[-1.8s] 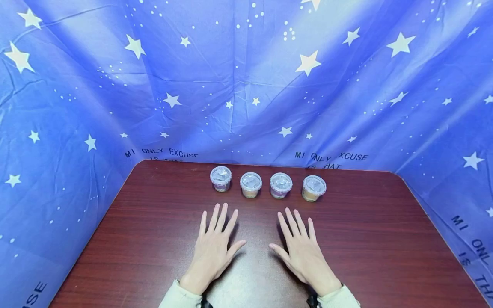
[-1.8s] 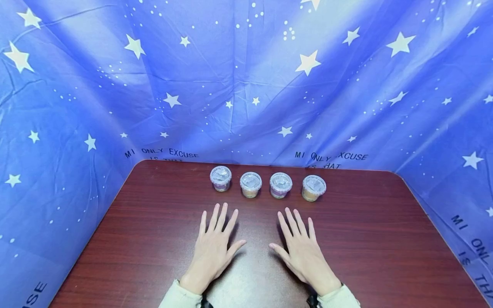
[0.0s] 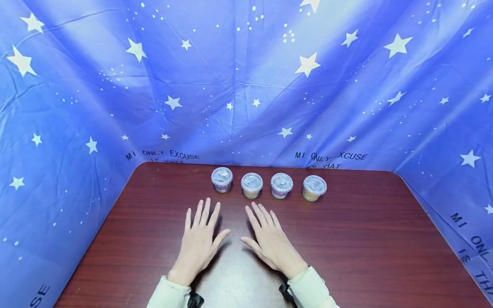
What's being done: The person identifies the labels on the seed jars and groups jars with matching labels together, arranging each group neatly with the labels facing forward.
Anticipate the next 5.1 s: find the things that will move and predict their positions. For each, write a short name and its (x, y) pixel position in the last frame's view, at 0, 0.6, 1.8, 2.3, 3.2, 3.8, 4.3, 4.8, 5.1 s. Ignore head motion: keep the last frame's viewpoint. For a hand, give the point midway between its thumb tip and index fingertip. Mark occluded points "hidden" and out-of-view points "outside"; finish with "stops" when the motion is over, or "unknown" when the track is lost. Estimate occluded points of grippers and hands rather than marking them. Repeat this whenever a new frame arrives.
left hand: (227, 218) (219, 208) (209, 187) (208, 180) (216, 177) (215, 180) (215, 182) (214, 183) (216, 186)
right hand: (248, 223) (235, 213) (231, 190) (230, 184) (231, 180) (230, 180) (229, 184) stops

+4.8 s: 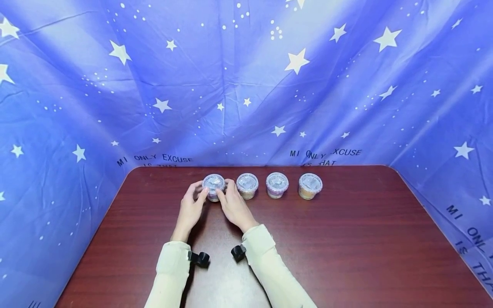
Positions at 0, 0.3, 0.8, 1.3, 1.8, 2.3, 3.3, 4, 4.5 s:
seed jar with purple label: (214, 187) (216, 190) (222, 195) (228, 201) (233, 206) (241, 213) (248, 217) stops
left hand: (208, 186) (210, 188) (217, 193) (222, 197) (228, 201) (235, 205) (242, 207) stops
right hand: (223, 186) (225, 188) (232, 192) (239, 196) (246, 200) (255, 206) stops

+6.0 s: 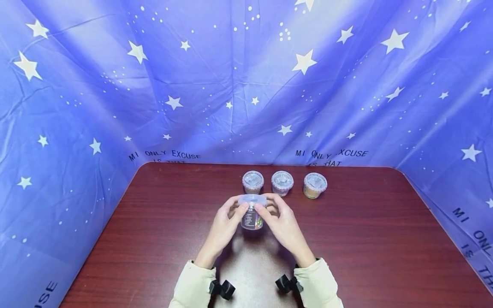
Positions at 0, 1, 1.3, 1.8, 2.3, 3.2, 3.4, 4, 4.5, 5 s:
right hand: (260, 203) (262, 204) (261, 205) (264, 206) (265, 206) (269, 205) (270, 205) (269, 202) stops

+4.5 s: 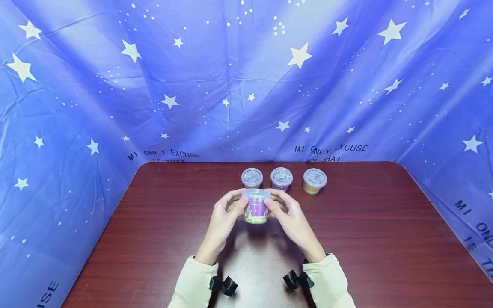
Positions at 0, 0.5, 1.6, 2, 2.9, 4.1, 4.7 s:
seed jar with purple label: (256, 206) (255, 208) (256, 207) (255, 208) (253, 208) (241, 203) (236, 204)
left hand: (250, 195) (255, 197) (251, 197) (252, 197) (250, 196) (238, 193) (233, 196)
right hand: (268, 197) (265, 200) (265, 198) (265, 199) (268, 198) (251, 195) (245, 198)

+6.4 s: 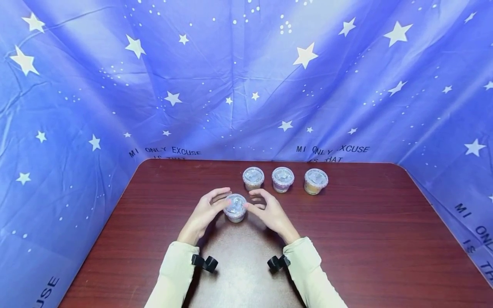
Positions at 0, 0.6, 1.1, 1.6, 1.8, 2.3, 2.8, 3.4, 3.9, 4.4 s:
left hand: (233, 196) (238, 184) (239, 179) (241, 179) (243, 178) (244, 179) (242, 178) (241, 176) (243, 178) (245, 182)
right hand: (250, 200) (260, 189) (265, 185) (263, 184) (262, 184) (260, 185) (259, 184) (260, 182) (263, 182) (266, 186)

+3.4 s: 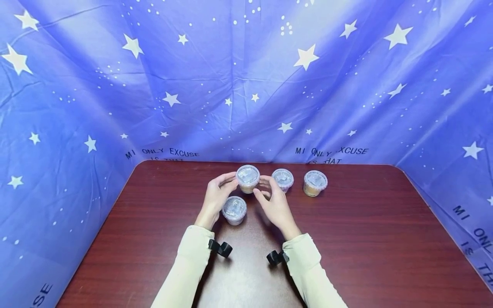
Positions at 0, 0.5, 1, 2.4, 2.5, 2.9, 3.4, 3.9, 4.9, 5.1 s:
seed jar with yellow label: (247, 179) (250, 181) (253, 187) (256, 200) (257, 201) stops
left hand: (240, 178) (243, 180) (245, 184) (247, 191) (248, 191) (249, 192) (255, 195) stops
right hand: (260, 184) (262, 185) (266, 188) (274, 194) (274, 193) (273, 192) (269, 193) stops

